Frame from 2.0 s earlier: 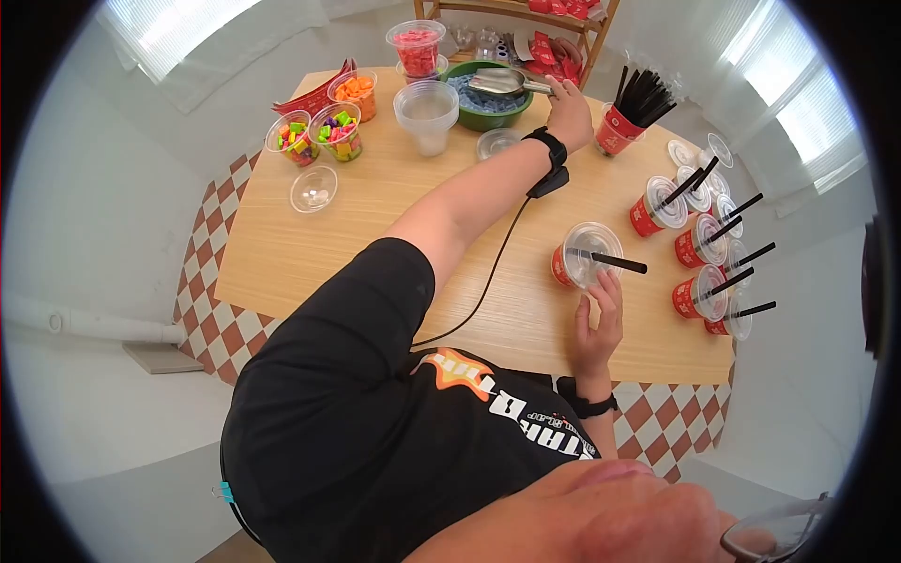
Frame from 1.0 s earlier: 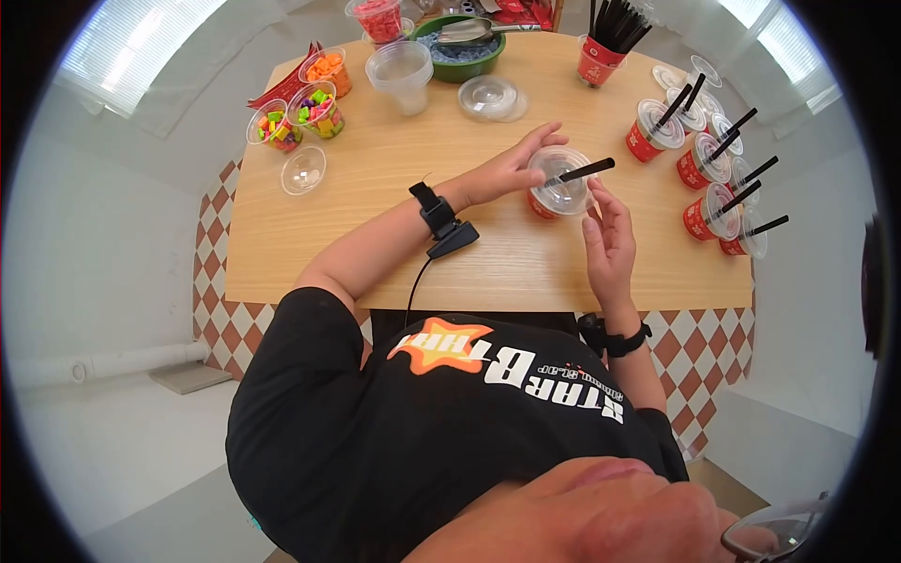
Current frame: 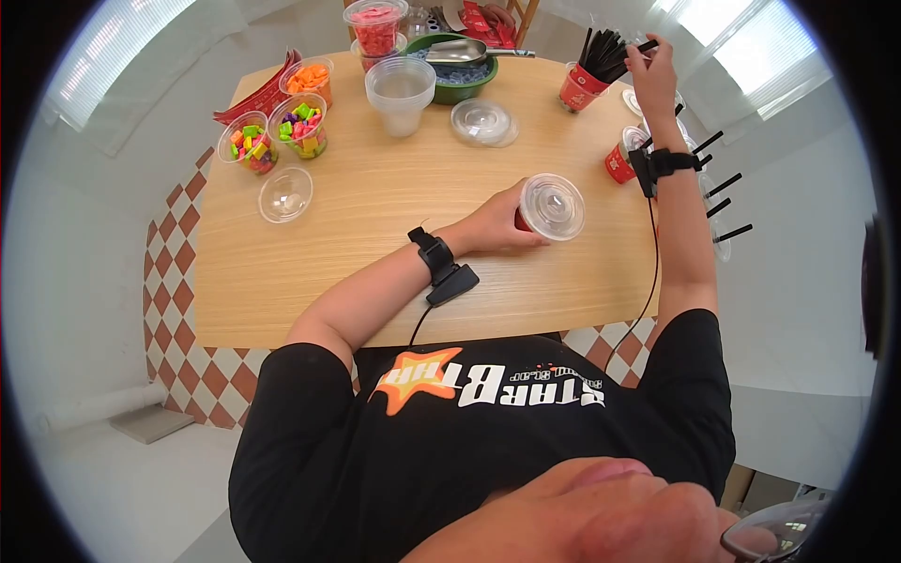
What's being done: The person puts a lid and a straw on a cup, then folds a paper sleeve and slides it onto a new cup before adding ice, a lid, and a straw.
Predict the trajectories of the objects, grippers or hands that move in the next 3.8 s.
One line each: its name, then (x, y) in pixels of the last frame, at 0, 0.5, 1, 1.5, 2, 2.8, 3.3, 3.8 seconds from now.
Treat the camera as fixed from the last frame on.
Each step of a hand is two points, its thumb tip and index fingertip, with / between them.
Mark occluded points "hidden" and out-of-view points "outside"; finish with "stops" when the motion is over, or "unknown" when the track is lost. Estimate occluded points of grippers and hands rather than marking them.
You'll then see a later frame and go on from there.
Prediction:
clear flat cup lid: (552, 205) (545, 200) (519, 90) (475, 119) (476, 120) (484, 122) stops
clear plastic cup: (546, 210) (540, 204) (543, 202) (540, 201) (538, 201) (540, 200) (525, 170) (481, 57)
red paper cup sleeve: (524, 220) (521, 214) (520, 215) (518, 214) (517, 215) (520, 214) (516, 192) (526, 190)
left hand: (546, 245)/(553, 184) (545, 234)/(548, 177) (545, 234)/(539, 179) (546, 235)/(546, 177) (545, 235)/(549, 177) (546, 236)/(548, 178) (543, 208)/(510, 144) (543, 209)/(512, 145)
right hand: (628, 44)/(645, 37) (550, 183)/(555, 179) (536, 107)/(539, 102) (480, 143)/(490, 118) (478, 144)/(489, 122) (488, 147)/(497, 122) (541, 196)/(536, 135) (488, 67)/(464, 23)

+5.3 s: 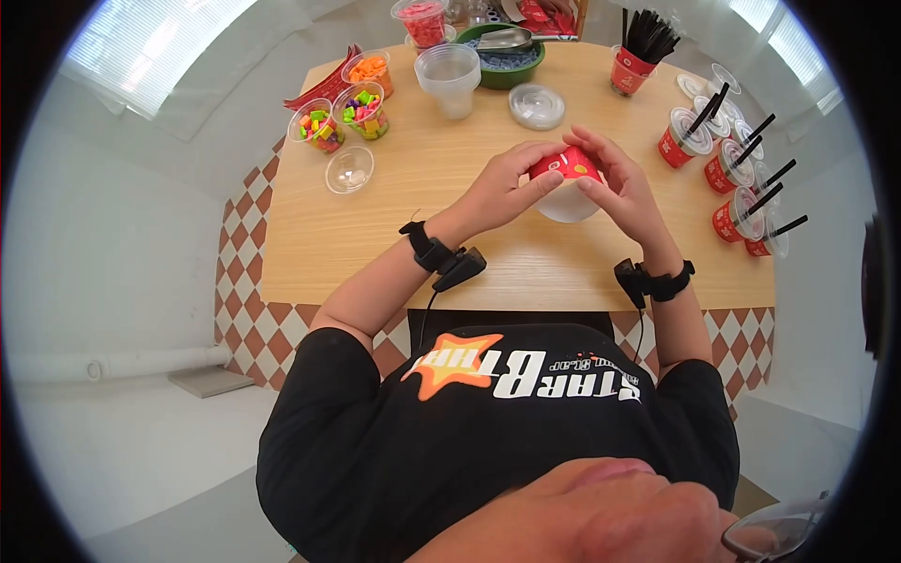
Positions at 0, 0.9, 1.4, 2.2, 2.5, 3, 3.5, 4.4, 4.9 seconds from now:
red paper cup sleeve: (566, 176) (479, 153) (466, 128) (440, 136) stops
black straw: (701, 115) (701, 115) (701, 115) (618, 132) (605, 140) (696, 32) hidden hidden hidden
clear flat cup lid: (690, 131) (690, 131) (690, 131) (607, 151) (599, 157) (609, 149) (601, 151) (537, 103) (536, 104)
clear plastic cup: (683, 139) (683, 139) (683, 139) (601, 160) (592, 163) (598, 157) (594, 158) (596, 156) (577, 136)
red paper cup sleeve: (674, 149) (674, 149) (674, 149) (592, 176) (581, 178) (585, 175) (585, 178) (592, 180) (594, 174)
left hand: (557, 176)/(560, 138) (441, 160)/(447, 154) (458, 141)/(456, 111) (601, 190)/(584, 126) (601, 185)/(583, 133) (594, 178)/(578, 131) (597, 182)/(580, 125) (596, 185)/(577, 134) (590, 160)/(559, 117)
right hand: (582, 173)/(575, 131) (602, 172)/(594, 155) (670, 177)/(687, 146) (616, 181)/(628, 140) (599, 138)/(608, 113) (681, 23)/(693, 18) (652, 53)/(664, 36) (557, 105)/(550, 99) (586, 142)/(577, 95)

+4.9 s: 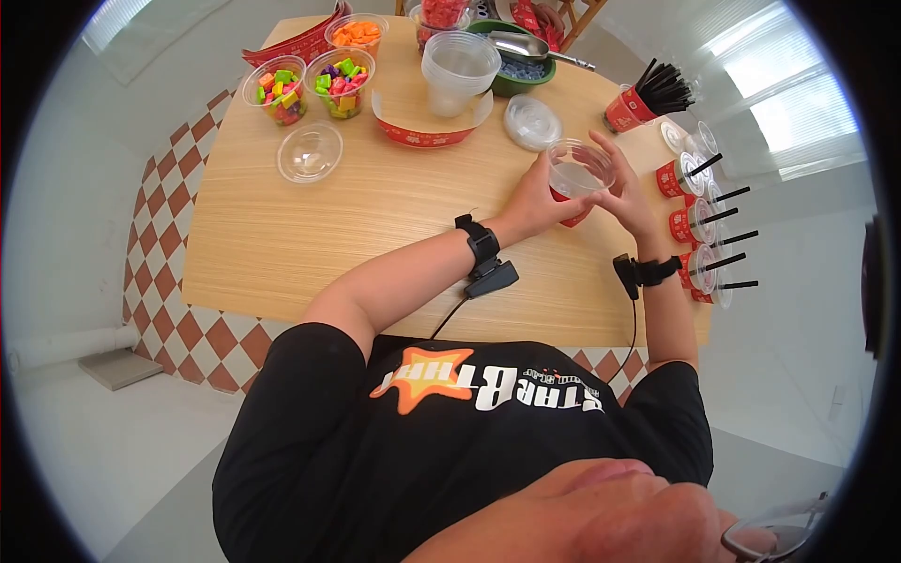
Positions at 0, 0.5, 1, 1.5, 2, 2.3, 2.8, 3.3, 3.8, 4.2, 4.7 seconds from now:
clear plastic cup: (579, 173) (550, 54) (533, 18) (459, 64) hidden hidden hidden hidden hidden hidden hidden
red paper cup sleeve: (570, 205) (573, 199) (575, 197) (571, 193) (610, 230) (611, 239) (598, 256) (588, 254) (521, 248) (457, 174) (452, 132)
left hand: (591, 204)/(565, 147) (591, 208)/(559, 149) (589, 209)/(562, 149) (586, 203)/(558, 141) (606, 260)/(627, 190) (603, 261)/(616, 198) (588, 282)/(604, 222) (524, 193)/(550, 143) (496, 254)/(508, 248) (440, 193)/(450, 170) (442, 147)/(448, 127)
right hand: (597, 188)/(592, 132) (550, 70)/(546, 21) (525, 44)/(547, 3) (548, 106)/(556, 72) (619, 246)/(643, 192) (605, 272)/(644, 211) (600, 285)/(627, 234) (639, 286)/(639, 229) (626, 265)/(625, 229) (597, 273)/(606, 241) (593, 281)/(593, 258)

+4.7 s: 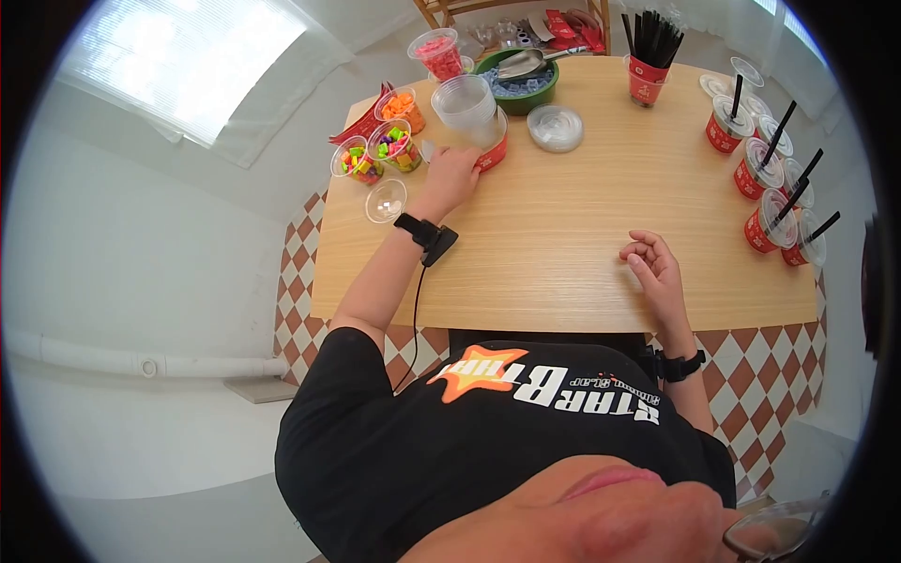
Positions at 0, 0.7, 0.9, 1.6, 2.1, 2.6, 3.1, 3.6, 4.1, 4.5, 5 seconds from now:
black straw: (791, 201) (791, 201) (785, 201) (723, 164) (616, 177) (671, 22) hidden hidden hidden hidden hidden
clear flat cup lid: (779, 218) (779, 218) (774, 213) (696, 197) (617, 200) (614, 186) (609, 177) (607, 103) (553, 125) stops
clear plastic cup: (769, 225) (769, 225) (764, 219) (685, 203) (606, 204) (601, 192) (593, 184) (593, 184) (575, 166) (572, 150) (526, 54)
red paper cup sleeve: (757, 232) (757, 232) (752, 225) (672, 212) (593, 213) (590, 204) (585, 198) (590, 202) (569, 187) (580, 183) (583, 185)
left hand: (479, 173)/(479, 156) (624, 230)/(634, 224) (614, 218)/(625, 211) (617, 232)/(622, 189) (613, 238)/(615, 183) (612, 224)/(605, 172) (608, 213)/(597, 164) (604, 200)/(588, 163) (594, 193)/(574, 147) (593, 179)/(569, 148) (596, 183)/(572, 147)
right hand: (632, 256)/(630, 234) (762, 238)/(783, 224) (760, 236)/(773, 231) (702, 231)/(712, 215) (630, 179)/(636, 157) (678, 17)/outside (625, 99)/(633, 86) (608, 98)/(608, 102) (573, 122)/(568, 116) (577, 142)/(578, 104) (533, 82)/(494, 39)

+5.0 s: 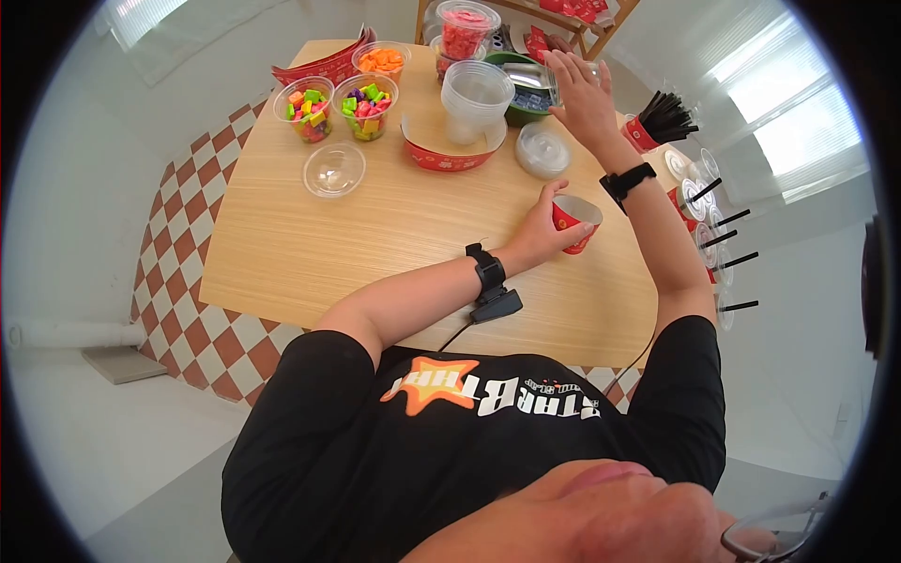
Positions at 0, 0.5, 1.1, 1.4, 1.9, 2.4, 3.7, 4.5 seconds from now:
clear plastic cup: (574, 82) (530, 42) (481, 90) hidden hidden hidden hidden hidden
red paper cup sleeve: (573, 225) (574, 224) (581, 221) (592, 255) (596, 268) (594, 275) (581, 258) (504, 223)
left hand: (589, 229)/(565, 183) (593, 231)/(568, 185) (594, 247)/(582, 177) (598, 287)/(616, 213) (593, 293)/(621, 249) (590, 303)/(623, 253) (587, 287)/(616, 238) (502, 240)/(501, 231)
right hand: (552, 105)/(551, 50) (517, 53)/(560, 27) (598, 188)/(580, 184) (630, 241)/(602, 234) (614, 299)/(629, 252) (608, 314)/(627, 265) (587, 305)/(594, 285) (585, 297)/(610, 256)

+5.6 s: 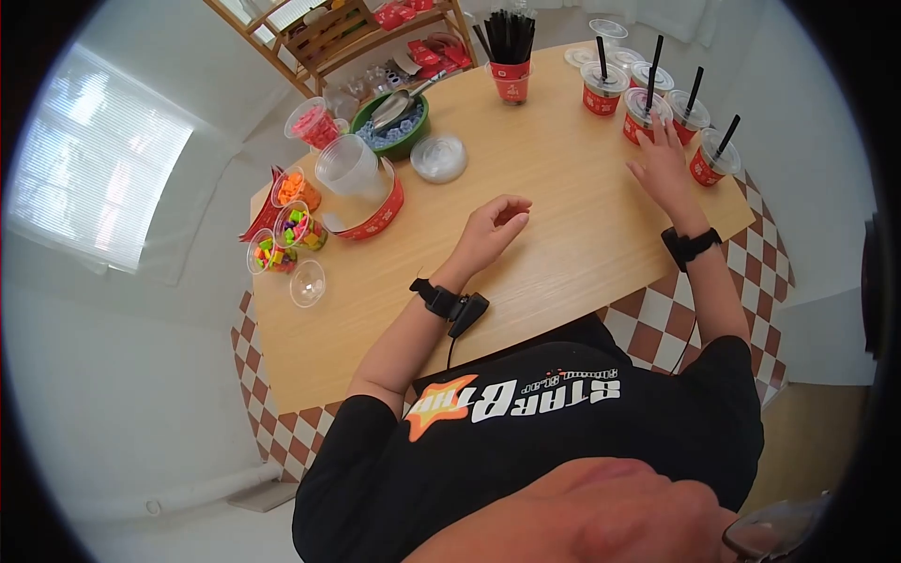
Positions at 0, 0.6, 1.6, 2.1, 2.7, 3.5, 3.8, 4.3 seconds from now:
black straw: (650, 90) (524, 175) (516, 29) hidden hidden hidden hidden hidden
clear flat cup lid: (648, 107) (516, 186) (509, 180) (504, 175) (427, 160) stops
clear plastic cup: (643, 118) (518, 195) (523, 186) (520, 177) (518, 171) (481, 117) (420, 80) (390, 81)
red paper cup sleeve: (636, 129) (508, 213) (514, 205) (512, 199) (513, 199) (507, 187) (512, 186) (515, 179)
left hand: (526, 217)/(528, 207) (525, 220)/(494, 166) (516, 211)/(486, 169) (514, 207)/(486, 169) (506, 208)/(466, 167) (492, 190)/(447, 171) (498, 191)/(451, 168) (505, 194)/(459, 167)
right hand: (638, 165)/(643, 127) (540, 249)/(521, 209) (503, 42)/(504, 25) (493, 148)/(505, 148) (457, 151)/(443, 145) (452, 134)/(450, 91) (404, 114)/(370, 70) (371, 123)/(351, 66)

